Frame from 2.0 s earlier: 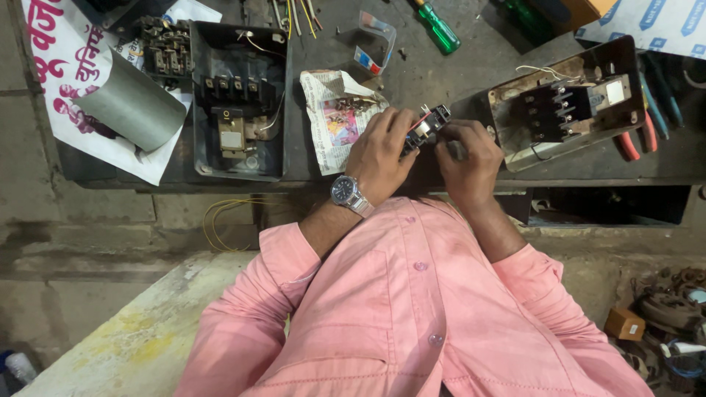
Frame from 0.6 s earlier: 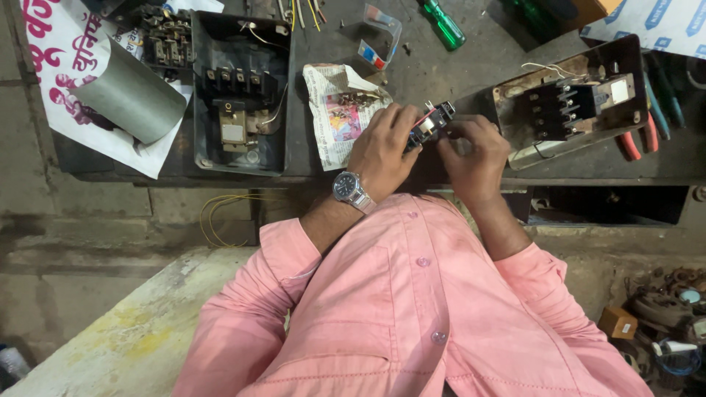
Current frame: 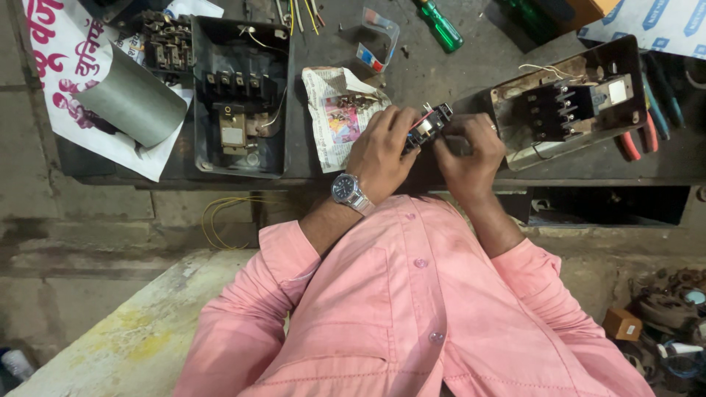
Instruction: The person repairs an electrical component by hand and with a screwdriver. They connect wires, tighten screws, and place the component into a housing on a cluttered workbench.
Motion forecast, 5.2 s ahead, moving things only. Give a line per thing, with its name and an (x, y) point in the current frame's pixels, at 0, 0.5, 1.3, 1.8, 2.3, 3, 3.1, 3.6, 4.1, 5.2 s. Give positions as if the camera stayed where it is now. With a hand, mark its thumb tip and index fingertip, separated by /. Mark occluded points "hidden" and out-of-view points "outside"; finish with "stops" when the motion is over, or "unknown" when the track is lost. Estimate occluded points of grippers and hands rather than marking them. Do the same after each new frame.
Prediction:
small black electrical relay component: (428, 126) (428, 123) (420, 131) (435, 145) (435, 145) (435, 145) (435, 145) (443, 139) (451, 132) (450, 130)
large green-handled screwdriver: (523, 10) (523, 10) (484, 5) (623, 95) outside (692, 189) (680, 180) (596, 155) (556, 135) (509, 127)
left hand: (415, 149)/(414, 118) (415, 147)/(413, 112) (415, 155)/(411, 113) (454, 152)/(431, 106) (475, 191)/(481, 173) (468, 189)/(489, 128) (457, 205)/(496, 126) (432, 184)/(476, 116) (445, 153)/(464, 105) (433, 147)/(465, 102)
right hand: (440, 138)/(451, 133) (439, 135)/(451, 125) (500, 9)/(499, 8) (560, 102)/(579, 64) (598, 212)/(669, 173) (594, 174)/outside (587, 165)/outside (545, 153)/(654, 136) (537, 137)/(618, 121) (513, 128)/(558, 97)

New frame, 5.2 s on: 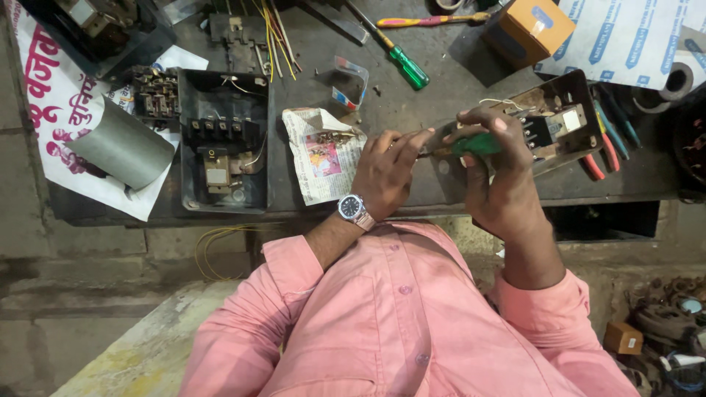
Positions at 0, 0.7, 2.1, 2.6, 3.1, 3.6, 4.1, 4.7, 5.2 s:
large green-handled screwdriver: (456, 149) (449, 159) (448, 159) (448, 157) (450, 156) (459, 159) (464, 67) (431, 63) (431, 63)
left hand: (406, 169)/(430, 127) (406, 163)/(427, 127) (405, 167)/(429, 134) (401, 173)/(424, 142) (399, 176)/(421, 140) (401, 173)/(420, 139) (352, 170)/(339, 145) (298, 150)/(298, 142) (290, 160)/(284, 152)
right hand: (470, 148)/(496, 121) (459, 162)/(473, 134) (473, 173)/(466, 142) (471, 159)/(473, 132) (458, 161)/(475, 131) (454, 168)/(477, 134) (466, 104)/(481, 101) (353, 149)/(333, 137) (306, 135)/(301, 130)

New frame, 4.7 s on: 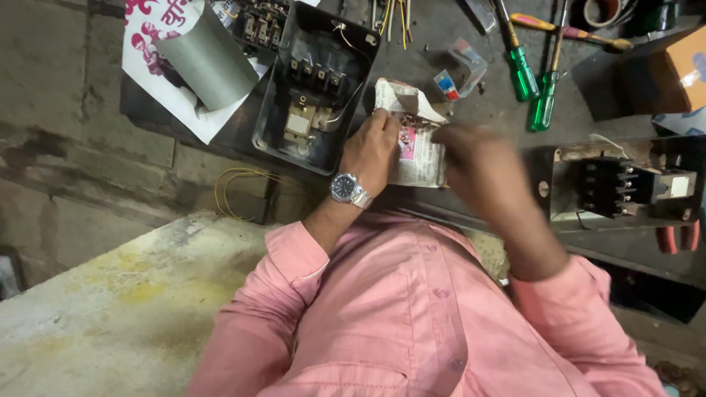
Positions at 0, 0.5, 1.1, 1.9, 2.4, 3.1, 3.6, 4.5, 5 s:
small metal screw: hidden hidden (438, 156) (451, 229) (475, 245) (502, 254) (519, 260) (529, 269) (554, 227)
left hand: (389, 135)/(392, 126) (388, 148)/(387, 139) (442, 165)/(435, 157) (456, 253)/(445, 228) (475, 257)/(468, 241) (488, 252)/(490, 243) (500, 256)/(504, 248) (520, 269)/(528, 262) (517, 223)/(614, 192)
right hand: (456, 161)/(442, 142) (404, 123)/(401, 116) (445, 158)/(444, 150) (456, 237)/(454, 231) (480, 260)/(479, 245) (510, 284)/(518, 266) (524, 286)/(541, 275) (524, 282)/(538, 273) (548, 239)/(560, 233)

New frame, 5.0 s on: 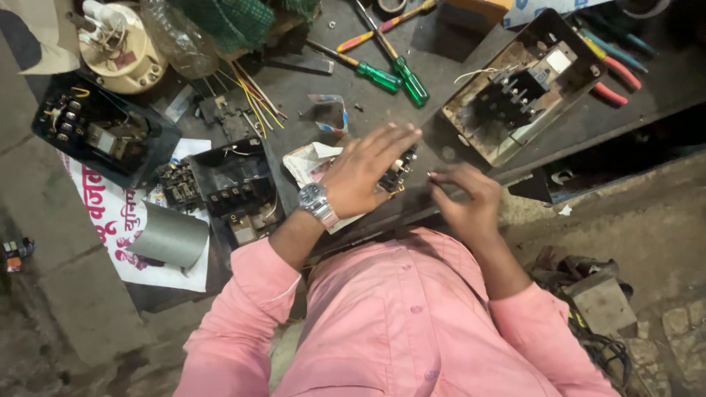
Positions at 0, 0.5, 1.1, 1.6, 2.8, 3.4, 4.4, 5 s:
small black electrical relay component: (398, 171) (396, 167) (399, 165) (399, 168) (391, 162) (359, 164) stops
large green-handled screwdriver: (400, 65) (400, 65) (400, 65) (400, 65) (391, 58) (474, 42) (381, 149) (366, 166)
small metal screw: (429, 174) (407, 168) hidden hidden hidden hidden hidden hidden
left hand: (391, 195)/(415, 130) (391, 192)/(413, 133) (393, 192)/(411, 133) (391, 191)/(411, 134) (402, 185)/(397, 133) (386, 183)/(344, 147) (372, 172)/(342, 153) (376, 175)/(345, 156)
right hand: (435, 186)/(436, 176) (413, 178)/(413, 167) (415, 179)/(416, 163) (413, 178)/(414, 165) (405, 89)/(403, 71) (459, 65)/(482, 30) (359, 152)/(349, 117) (343, 176)/(319, 153)

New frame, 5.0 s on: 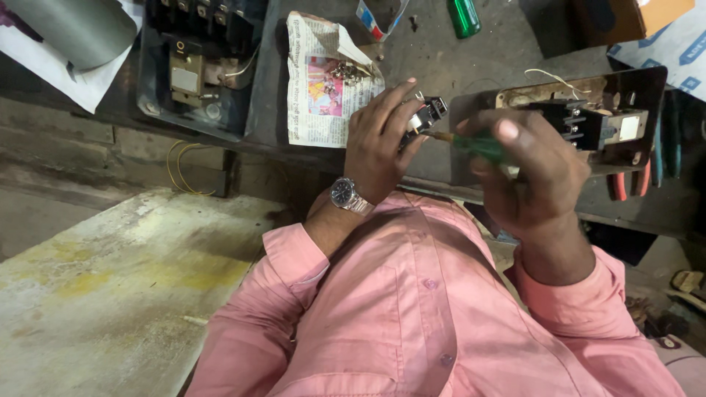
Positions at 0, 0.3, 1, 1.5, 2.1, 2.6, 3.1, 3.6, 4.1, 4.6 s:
large green-handled screwdriver: (466, 143) (468, 152) (493, 141) (491, 150) (511, 133) (503, 142) (499, 141) (511, 142) (510, 145) (494, 148)
right hand: (467, 151)/(508, 121) (494, 166)/(508, 152) (526, 158)/(561, 134) (527, 158)/(542, 133) (535, 133)/(596, 102) (528, 140)/(588, 123) (552, 156)/(565, 114) (543, 152)/(585, 124) (537, 142)/(578, 120) (506, 158)/(545, 126)

